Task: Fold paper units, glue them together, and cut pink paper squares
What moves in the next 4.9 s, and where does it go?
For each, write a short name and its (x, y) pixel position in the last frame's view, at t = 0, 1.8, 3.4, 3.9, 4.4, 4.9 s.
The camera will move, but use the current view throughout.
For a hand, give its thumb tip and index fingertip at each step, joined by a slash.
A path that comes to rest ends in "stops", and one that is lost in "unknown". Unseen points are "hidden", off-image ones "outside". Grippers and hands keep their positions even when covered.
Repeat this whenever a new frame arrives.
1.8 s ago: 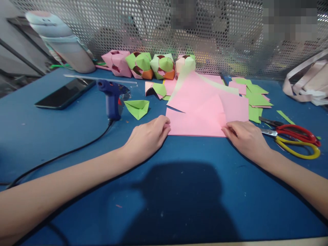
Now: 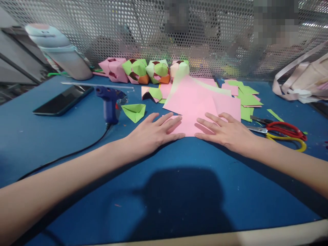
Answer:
left hand: (165, 134)/(184, 134) outside outside unknown
right hand: (215, 135)/(197, 134) (242, 139)/(230, 132) (247, 132)/(237, 128) (245, 134)/(235, 130) stops

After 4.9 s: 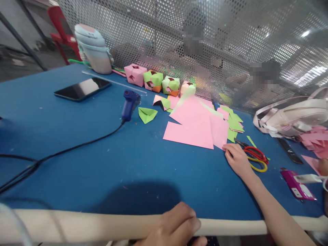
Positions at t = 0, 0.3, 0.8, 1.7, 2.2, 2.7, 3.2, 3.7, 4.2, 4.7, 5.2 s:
red and black utility knife: (244, 145) (244, 145) (244, 145) (244, 145) (244, 145) (245, 144) (247, 143) (232, 150) (232, 151) stops
scissors with red and yellow handles: (255, 158) (255, 158) (255, 158) (249, 156) (252, 166) (259, 164) stops
left hand: (198, 241)/(201, 232) (215, 239)/(211, 237) outside (190, 139)/(190, 131) (190, 140)/(189, 132) (189, 137)/(189, 129) (186, 132)/(193, 125) (187, 131)/(191, 126) (188, 140)/(195, 140) stops
right hand: (227, 151)/(222, 149) (227, 151)/(222, 149) (228, 152)/(222, 150) (256, 162)/(251, 155) (258, 174)/(253, 162) unknown

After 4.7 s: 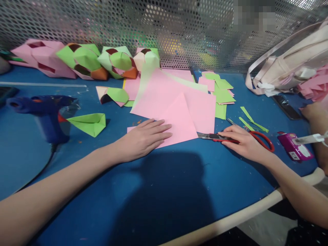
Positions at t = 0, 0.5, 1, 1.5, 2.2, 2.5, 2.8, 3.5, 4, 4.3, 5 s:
red and black utility knife: (219, 137) (220, 140) (219, 142) (218, 144) (216, 146) (214, 146) (213, 147) (207, 149) (203, 149) (202, 150) (194, 153)
right hand: (226, 142)/(218, 134) (226, 144)/(218, 136) (224, 146)/(217, 138) (223, 149)/(216, 139) (222, 151)/(215, 141) (221, 152)/(214, 142) (220, 153)/(213, 143) (216, 155)/(209, 144) (212, 156)/(205, 145) (210, 155)/(203, 145) (205, 158)/(197, 147)

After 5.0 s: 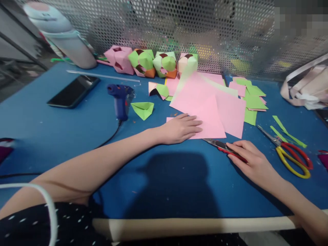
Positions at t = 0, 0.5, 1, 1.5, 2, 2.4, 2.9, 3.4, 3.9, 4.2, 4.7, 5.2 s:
pink paper sheet with diagonal crease: (208, 122) (207, 121) (206, 121) (207, 122) (207, 121) (207, 122) (206, 121) (206, 122) (206, 122) (206, 121) (208, 122) (211, 113)
red and black utility knife: (224, 148) (220, 148) (219, 148) (217, 148) (210, 147) (206, 149) (195, 148) (191, 147) (185, 149) (186, 157) (251, 119) (252, 126)
left hand: (194, 135)/(201, 130) (194, 135)/(201, 131) (188, 130)/(196, 131) (186, 131)/(197, 130) (186, 131)/(197, 130) (186, 131)/(197, 130) (187, 131)/(196, 129) (187, 131)/(196, 129) (187, 131)/(196, 129) (186, 131)/(196, 129) (195, 138)/(198, 119) (196, 137)/(203, 118)
right hand: (232, 156)/(226, 145) (228, 156)/(222, 145) (227, 156)/(221, 144) (224, 156)/(217, 144) (218, 157)/(212, 145) (213, 157)/(206, 146) (205, 157)/(198, 146) (199, 156)/(193, 145) (195, 158)/(188, 147) (202, 163)/(191, 154) (255, 124)/(255, 118) (228, 131)/(228, 120)

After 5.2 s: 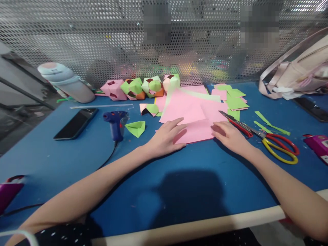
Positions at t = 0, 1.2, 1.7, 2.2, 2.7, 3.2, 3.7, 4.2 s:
pink paper sheet with diagonal crease: (195, 120) (207, 130) (207, 130) (207, 129) (207, 129) (206, 128) (205, 129) (200, 128)
pink paper strip: (196, 133) (250, 112) (242, 108) (234, 94) (229, 94) (233, 97) stops
left hand: (185, 144)/(188, 126) (185, 146)/(191, 138) (185, 145)/(191, 138) (185, 145)/(190, 138) (185, 145)/(190, 138) (189, 156)/(192, 139) (182, 145)/(192, 135) (181, 134)/(187, 131)
right hand: (213, 133)/(212, 124) (276, 112)/(274, 109) (265, 113)/(260, 106) (246, 100)/(245, 96) (241, 100)/(241, 99) (217, 131)/(218, 126) (215, 128)/(212, 120) (211, 135)/(206, 128)

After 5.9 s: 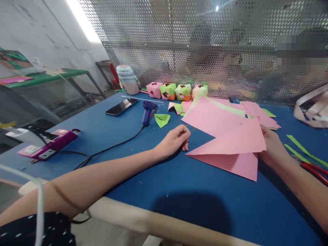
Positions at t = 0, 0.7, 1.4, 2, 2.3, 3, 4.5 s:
pink paper sheet with diagonal crease: (238, 147) (236, 152) (218, 140) (211, 136) (212, 139) (215, 154) (213, 154)
left hand: (191, 133)/(188, 137) (193, 137)/(190, 133) (196, 136)/(196, 138) (197, 138)/(195, 132) (196, 138)/(195, 132) (192, 133)/(194, 134) (191, 126)/(191, 127)

